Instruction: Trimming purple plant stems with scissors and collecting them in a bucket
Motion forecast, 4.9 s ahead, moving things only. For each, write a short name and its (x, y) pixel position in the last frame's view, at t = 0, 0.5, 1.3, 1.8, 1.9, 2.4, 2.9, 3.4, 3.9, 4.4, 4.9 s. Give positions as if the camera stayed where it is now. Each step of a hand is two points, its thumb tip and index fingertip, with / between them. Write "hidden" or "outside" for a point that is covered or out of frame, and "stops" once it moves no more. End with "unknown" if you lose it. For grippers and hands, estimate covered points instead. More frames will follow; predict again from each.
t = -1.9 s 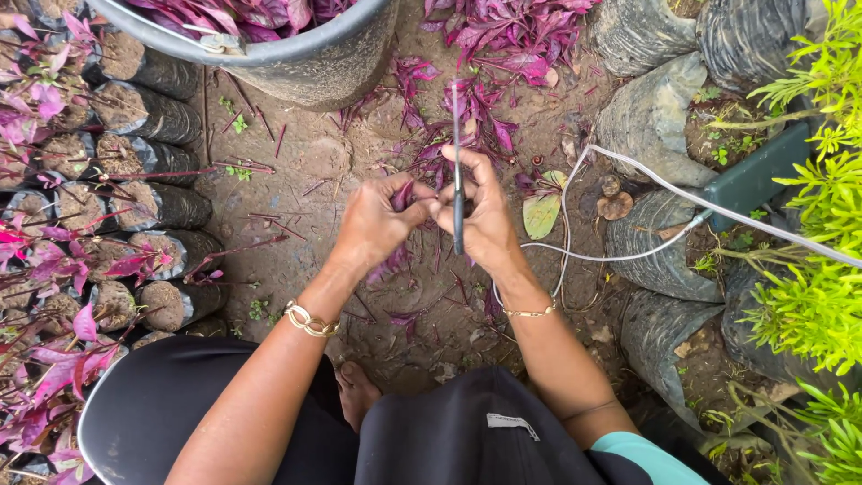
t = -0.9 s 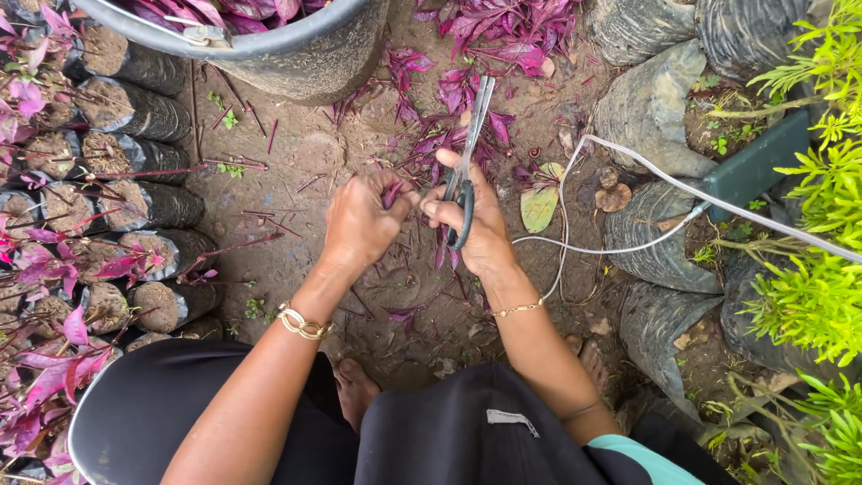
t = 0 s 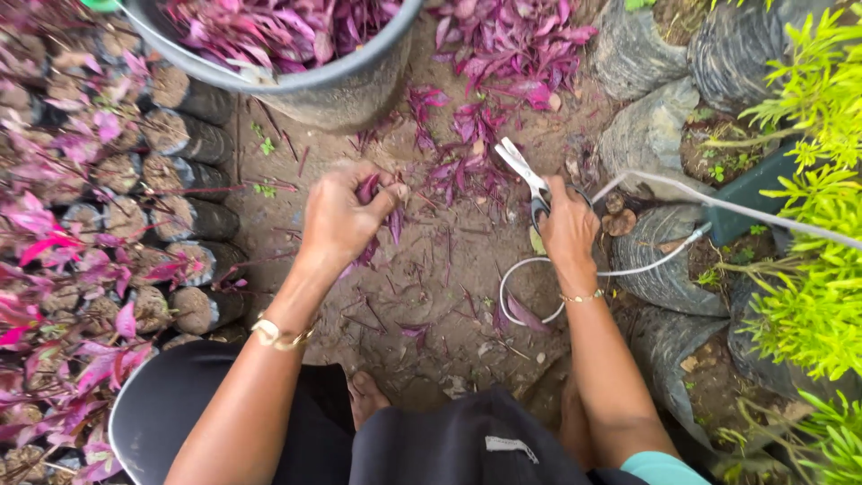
black-handled scissors: (532, 183) (555, 148) (556, 116) (506, 131) (503, 137) (458, 177) (480, 159) (453, 171) (473, 169) (514, 156) (485, 174)
bunch of purple cuttings: (373, 209) outside hidden hidden hidden hidden hidden hidden hidden hidden hidden
leafy purple sprigs: hidden hidden (495, 145) (448, 162) (436, 163) (417, 167) (391, 174) (394, 170) (400, 166) (252, 22) (247, 33)
left hand: (399, 194)/(392, 192) outside (441, 159)/(448, 178) (443, 204)/(444, 199) (428, 190)/(415, 181) (413, 190)/(400, 184) (398, 187)/(387, 182) (401, 186)/(401, 166) (409, 195)/(404, 176) (271, 84)/(181, 12) (414, 201)/(426, 177)
right hand: (542, 215)/(546, 184) (536, 180)/(557, 142) (504, 161)/(522, 104) (469, 175)/(483, 121) (470, 167)/(490, 117) (423, 205)/(441, 157) (421, 186)/(447, 151) (418, 208)/(475, 107) (431, 194)/(483, 116) (452, 187)/(506, 117) (445, 204)/(499, 116)

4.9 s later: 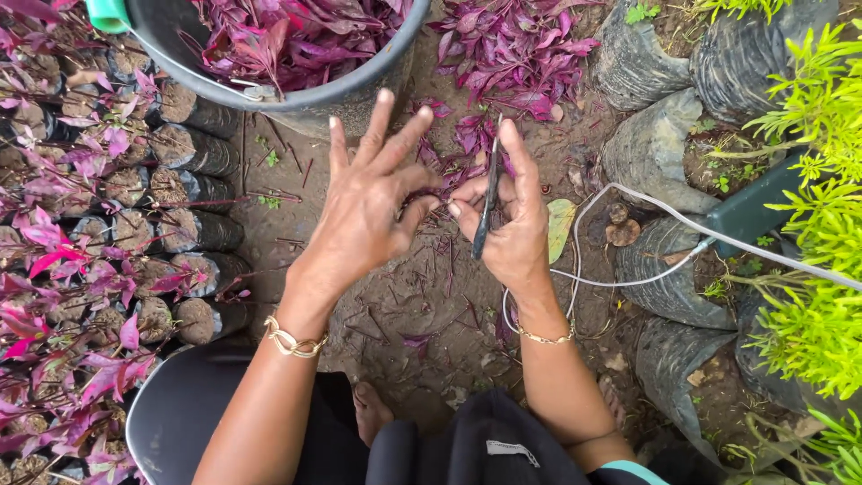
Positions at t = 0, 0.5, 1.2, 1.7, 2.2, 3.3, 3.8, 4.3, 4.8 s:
black-handled scissors: (492, 186) (488, 190) (456, 217) (448, 208) (559, 130) (462, 205) (474, 212) (472, 218) (510, 170)
bunch of purple cuttings: (434, 202) (382, 166) (387, 182) (412, 196) (398, 178) (412, 213) (406, 215) (407, 202) (396, 224)
left hand: (421, 211)/(433, 187) (403, 179)/(400, 156) (397, 183)/(408, 167) (404, 193)/(411, 160) (405, 189)/(404, 164) (421, 179)/(425, 164) (426, 192)/(424, 188) (433, 196)/(432, 196) (426, 200)/(415, 202)
right hand: (451, 214)/(507, 129) (470, 233)/(465, 177) (439, 253)/(431, 200) (434, 249)/(427, 189) (519, 141)/(551, 118) (435, 218)/(453, 186) (465, 264)/(455, 200) (462, 256)/(454, 219) (491, 184)/(508, 156)

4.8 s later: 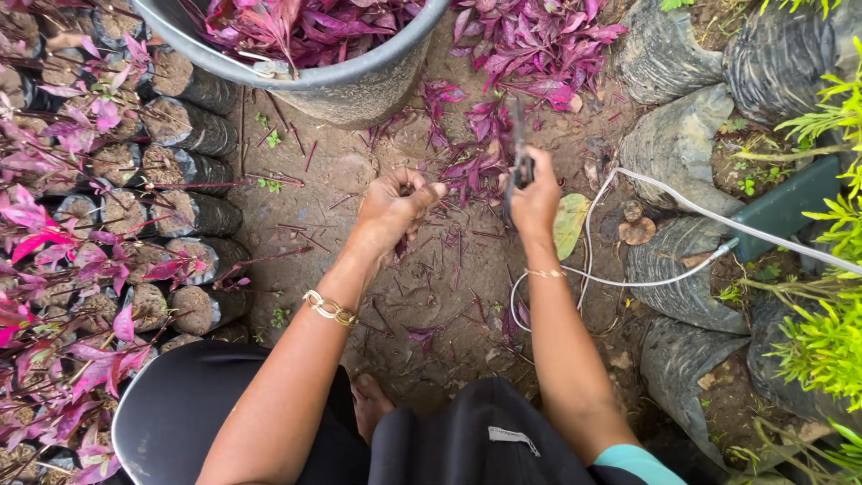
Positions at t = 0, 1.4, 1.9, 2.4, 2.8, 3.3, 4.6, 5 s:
black-handled scissors: (519, 162) (482, 218) (453, 152) (512, 157) (473, 177) (483, 194) (393, 180) (396, 177)
bunch of purple cuttings: (405, 216) (420, 204) (392, 194) (410, 192) (426, 194) (416, 202) (335, 213) (335, 213)
left hand: (436, 191)/(425, 193) (433, 197)/(445, 187) (413, 180)/(415, 194) (441, 190)/(437, 161) (450, 191)/(451, 170) (441, 181)/(438, 177) (355, 203)/(354, 205) (356, 201)/(351, 211)
right hand: (499, 176)/(518, 147) (472, 257)/(467, 204) (455, 181)/(459, 154) (478, 178)/(490, 151) (443, 199)/(450, 184) (470, 234)/(459, 183) (401, 194)/(400, 169) (412, 201)/(408, 172)

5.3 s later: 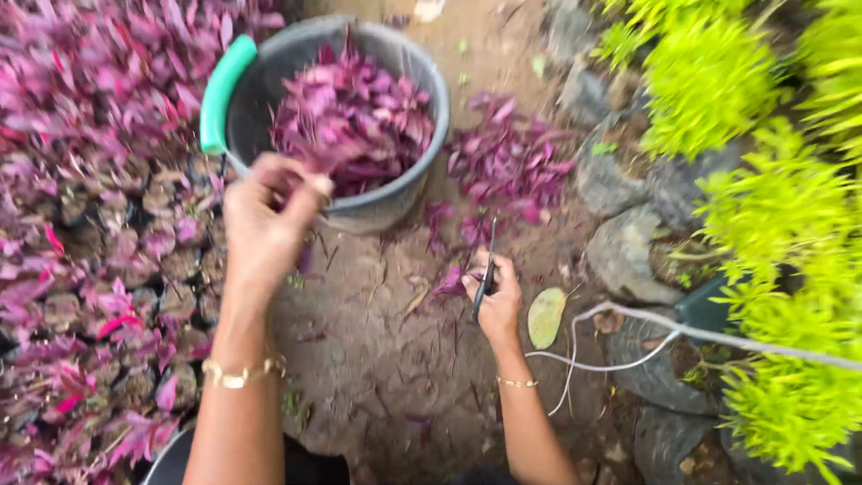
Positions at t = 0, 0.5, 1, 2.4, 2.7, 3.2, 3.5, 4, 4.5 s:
black-handled scissors: (486, 272) (563, 158) (549, 127) (540, 130) (562, 112) (525, 126) (552, 147) (589, 154) (546, 203)
bunch of purple cuttings: (451, 282) (520, 164) (514, 156) (487, 107) (462, 131) (398, 245) (459, 172) (501, 189) (491, 185)
left hand: (324, 185)/(315, 183) (491, 177)/(485, 117) (524, 127)/(533, 121) (488, 87)/(489, 95) (463, 124)/(471, 138) (418, 255)/(419, 255) (483, 173)/(477, 165) (519, 188)/(524, 168) (506, 173)/(512, 172)
right hand: (464, 278)/(482, 255) (540, 157)/(530, 144) (527, 158)/(511, 125) (532, 167)/(512, 132) (536, 132)/(556, 102) (517, 144)/(527, 123) (514, 174)/(535, 125) (568, 173)/(569, 137) (538, 238)/(523, 194)

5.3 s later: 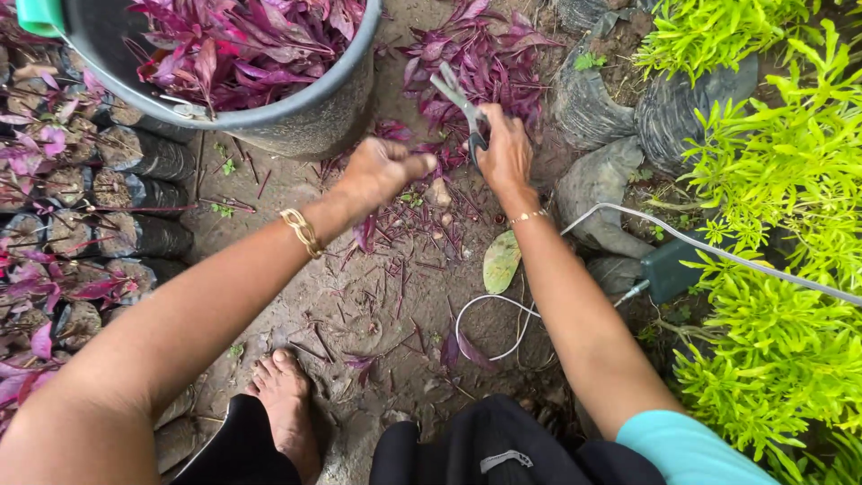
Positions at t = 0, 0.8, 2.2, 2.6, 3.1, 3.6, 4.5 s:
black-handled scissors: (467, 113) (456, 142) (473, 175) (475, 123) (485, 144) (439, 211) (480, 136)
bunch of purple cuttings: (377, 202) (423, 182) (378, 183) (362, 197) (353, 210) (364, 209) (391, 209)
left hand: (432, 161)/(421, 179) (437, 178)/(447, 169) (425, 139)/(430, 152) (394, 151)/(397, 165) (393, 163)/(392, 162) (429, 157)/(419, 171) (430, 174)/(426, 171)
right hand: (469, 144)/(482, 114) (448, 152)/(440, 153) (473, 217)/(454, 170) (451, 142)/(470, 119) (444, 167)/(468, 132) (425, 212)/(435, 165) (439, 174)/(463, 122)

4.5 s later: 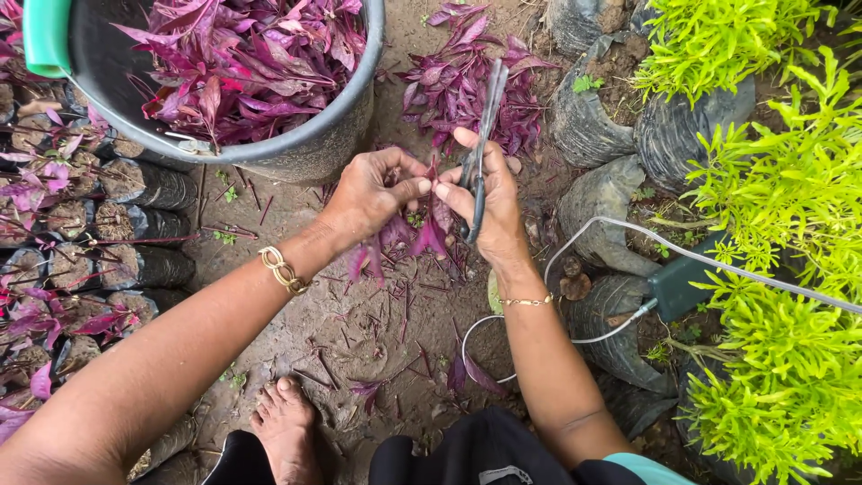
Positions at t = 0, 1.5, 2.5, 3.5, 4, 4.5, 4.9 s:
black-handled scissors: (480, 151) (425, 197) (437, 212) (441, 199) (515, 82) (527, 119) (513, 160)
bunch of purple cuttings: (391, 226) (349, 230) (382, 225) (365, 212) (221, 15) hidden hidden
leafy purple sprigs: hidden hidden hidden hidden hidden (491, 138) (472, 176)
left hand: (429, 189)/(425, 186) (376, 179)/(377, 184) (413, 224)/(427, 211) (394, 183)/(402, 174) outside unknown
right hand: (439, 190)/(461, 137) (404, 225)/(416, 194) (434, 190)/(435, 187) (432, 244)/(420, 197) (489, 106)/(519, 79) (499, 145)/(510, 117) (481, 172)/(493, 156)

